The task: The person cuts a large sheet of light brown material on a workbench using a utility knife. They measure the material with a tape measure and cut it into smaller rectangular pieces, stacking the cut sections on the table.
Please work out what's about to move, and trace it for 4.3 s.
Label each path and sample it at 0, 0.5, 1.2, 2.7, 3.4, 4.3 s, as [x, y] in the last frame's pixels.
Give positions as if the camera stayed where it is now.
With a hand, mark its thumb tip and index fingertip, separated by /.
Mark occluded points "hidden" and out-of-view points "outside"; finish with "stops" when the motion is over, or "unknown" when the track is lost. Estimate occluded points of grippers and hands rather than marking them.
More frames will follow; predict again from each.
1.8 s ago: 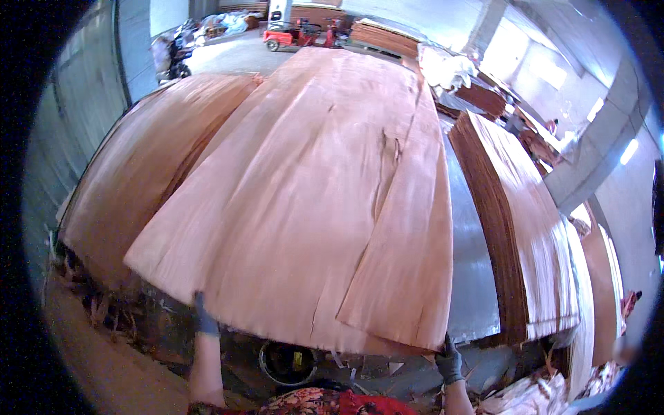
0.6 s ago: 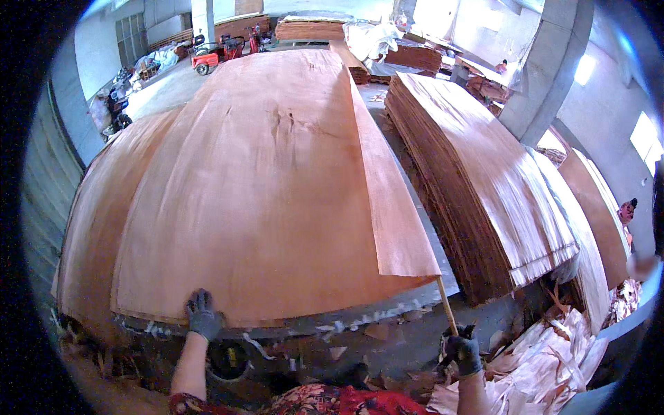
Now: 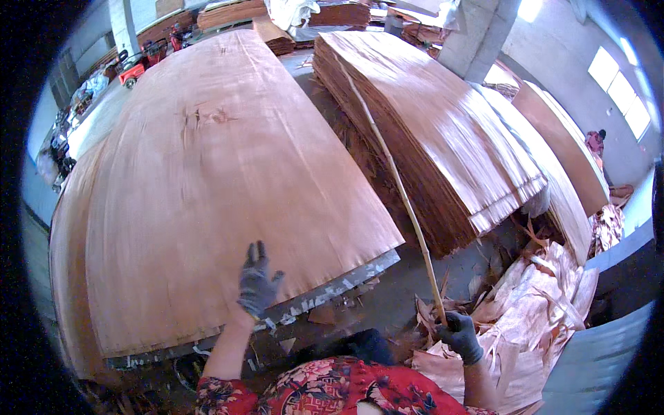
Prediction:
long thin wooden stick: [392, 166] [458, 139] [445, 126] stops
black utility knife: [446, 327] [492, 265] [487, 160] [363, 124] [323, 118] [317, 124]
left hand: [279, 274]/[257, 245] [307, 271]/[291, 245] [410, 192]/[398, 187] [370, 122]/[357, 119] [328, 114]/[318, 100] [316, 133]/[304, 124]
right hand: [437, 328]/[437, 320] [485, 255]/[485, 251] [491, 149]/[473, 148] [363, 121]/[357, 119] [318, 120]/[314, 122] [315, 111]/[314, 116]

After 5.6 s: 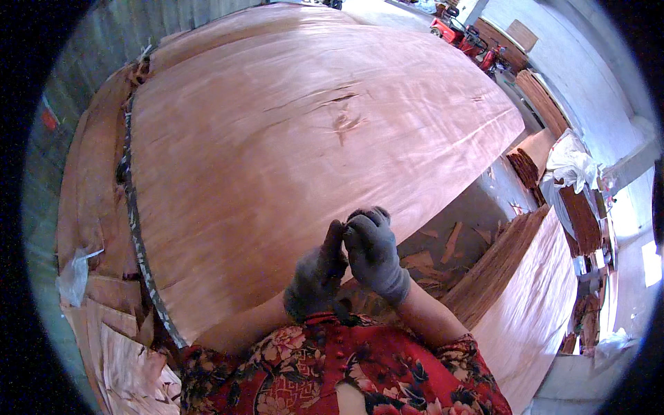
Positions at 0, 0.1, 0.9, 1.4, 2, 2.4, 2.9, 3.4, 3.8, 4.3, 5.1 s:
black utility knife: [338, 257] [337, 250] [318, 261] [318, 265] [290, 262] [300, 259] [287, 276] [292, 283] [292, 282] [289, 290] [289, 290]
small metal knife blade: hidden hidden hidden [334, 237] [331, 251] [320, 249] [323, 252] [319, 259] [317, 259] [313, 264] [310, 266]
left hand: [343, 265]/[333, 224] [342, 267]/[333, 225] [321, 263]/[329, 254] [320, 265]/[333, 261] [304, 259]/[302, 248] [314, 258]/[319, 246] [293, 262]/[304, 273] [296, 270]/[306, 284] [297, 271]/[307, 285] [294, 276]/[296, 296] [289, 274]/[300, 291]
right hand: [347, 234]/[348, 233] [346, 234]/[347, 228] [338, 247]/[337, 238] [339, 231]/[335, 236] [344, 232]/[341, 236] [326, 244]/[312, 244] [330, 252]/[323, 254] [326, 259]/[322, 266] [324, 258]/[320, 265] [319, 272]/[313, 274] [314, 267]/[308, 275]

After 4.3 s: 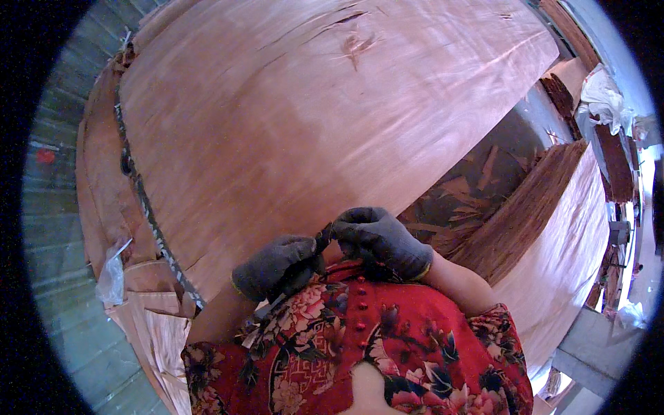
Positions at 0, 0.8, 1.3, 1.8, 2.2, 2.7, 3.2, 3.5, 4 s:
black utility knife: [309, 257] [310, 257] [309, 264] [312, 263] [310, 252] [323, 237] [303, 229] [294, 229] [318, 233]
small metal knife blade: [333, 227] [329, 231] [329, 241] [328, 243] [325, 236] [339, 234] [343, 214] [338, 213] [365, 204]
left hand: [313, 241]/[319, 262] [308, 239]/[323, 256] [310, 257]/[319, 274] [307, 253]/[317, 274] [309, 238]/[325, 248] [333, 230]/[346, 229] [317, 217]/[311, 200] [310, 221]/[294, 200] [326, 225]/[331, 211]
right hand: [340, 237]/[334, 237] [334, 232]/[329, 240] [336, 239]/[332, 251] [332, 240]/[328, 249] [338, 229]/[330, 237] [359, 226]/[342, 231] [358, 218]/[333, 205] [386, 194]/[362, 185] [393, 189]/[368, 187]

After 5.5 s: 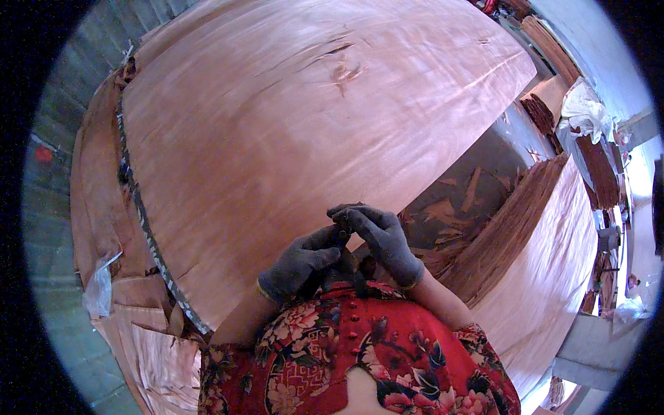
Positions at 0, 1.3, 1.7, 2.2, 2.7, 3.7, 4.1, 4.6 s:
large light brown veneer sheet: [340, 57] [340, 57] [340, 57] [340, 57] [340, 57] [340, 57] [360, 53] [367, 56]
black utility knife: [342, 249] [342, 252] [324, 241] [315, 243] [306, 241] [322, 236] [429, 194] [439, 192]
small metal knife blade: [341, 221] [341, 224] hidden hidden hidden [325, 199] hidden hidden
left hand: [339, 255]/[349, 230] [337, 263]/[352, 231] [331, 250]/[340, 219] [325, 241]/[334, 216] [320, 244]/[330, 227] [335, 229]/[327, 205] [330, 245]/[318, 221] [331, 258]/[319, 240]
right hand: [349, 224]/[338, 215] [349, 212]/[344, 216] [358, 203]/[358, 192] [329, 228]/[326, 215] [322, 229]/[324, 221] [321, 213]/[314, 213] [432, 167]/[431, 174] [442, 169]/[445, 172]

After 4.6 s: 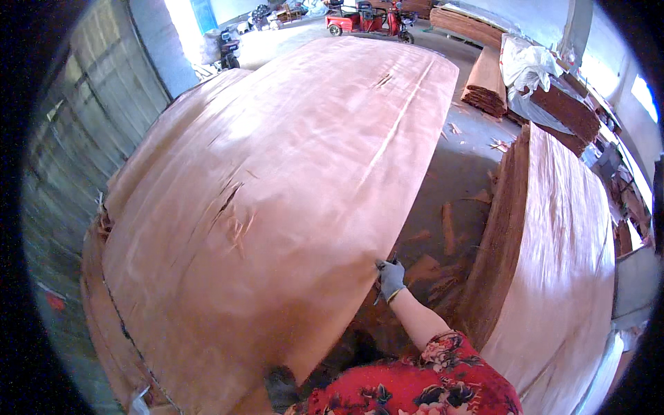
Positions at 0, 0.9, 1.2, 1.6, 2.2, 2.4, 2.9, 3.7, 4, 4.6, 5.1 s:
large light brown veneer sheet: [270, 171] [242, 212] stops
black utility knife: [384, 282] [259, 252] [242, 339] [244, 290] [221, 414] outside outside outside outside outside outside
left hand: [300, 378]/[285, 367] [322, 414]/[316, 410] outside outside outside outside outside outside unknown
right hand: [378, 257]/[382, 258] [251, 266]/[258, 237] [241, 348]/[238, 344] [238, 295]/[229, 285] outside outside outside outside outside outside outside

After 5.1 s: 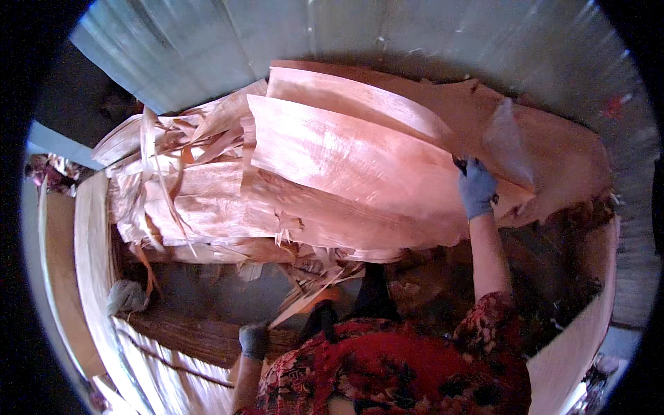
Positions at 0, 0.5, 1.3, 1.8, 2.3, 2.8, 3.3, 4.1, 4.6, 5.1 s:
black utility knife: [475, 178] [539, 188] hidden hidden hidden outside outside outside outside hidden
narrow veneer strip: [299, 305] [305, 324] [398, 296] [460, 268] [461, 259] [535, 395] outside outside outside outside
wide veneer offcut: [379, 171] [421, 149] [524, 312] [596, 384] outside outside outside outside outside hidden
left hand: [266, 331]/[266, 328] [279, 335]/[281, 332] [455, 331]/[465, 314] [455, 261]/[471, 231] [442, 266]/[449, 248] [531, 374]/[539, 373] outside outside outside outside
right hand: [464, 165]/[466, 164] [530, 168]/[533, 165] unknown

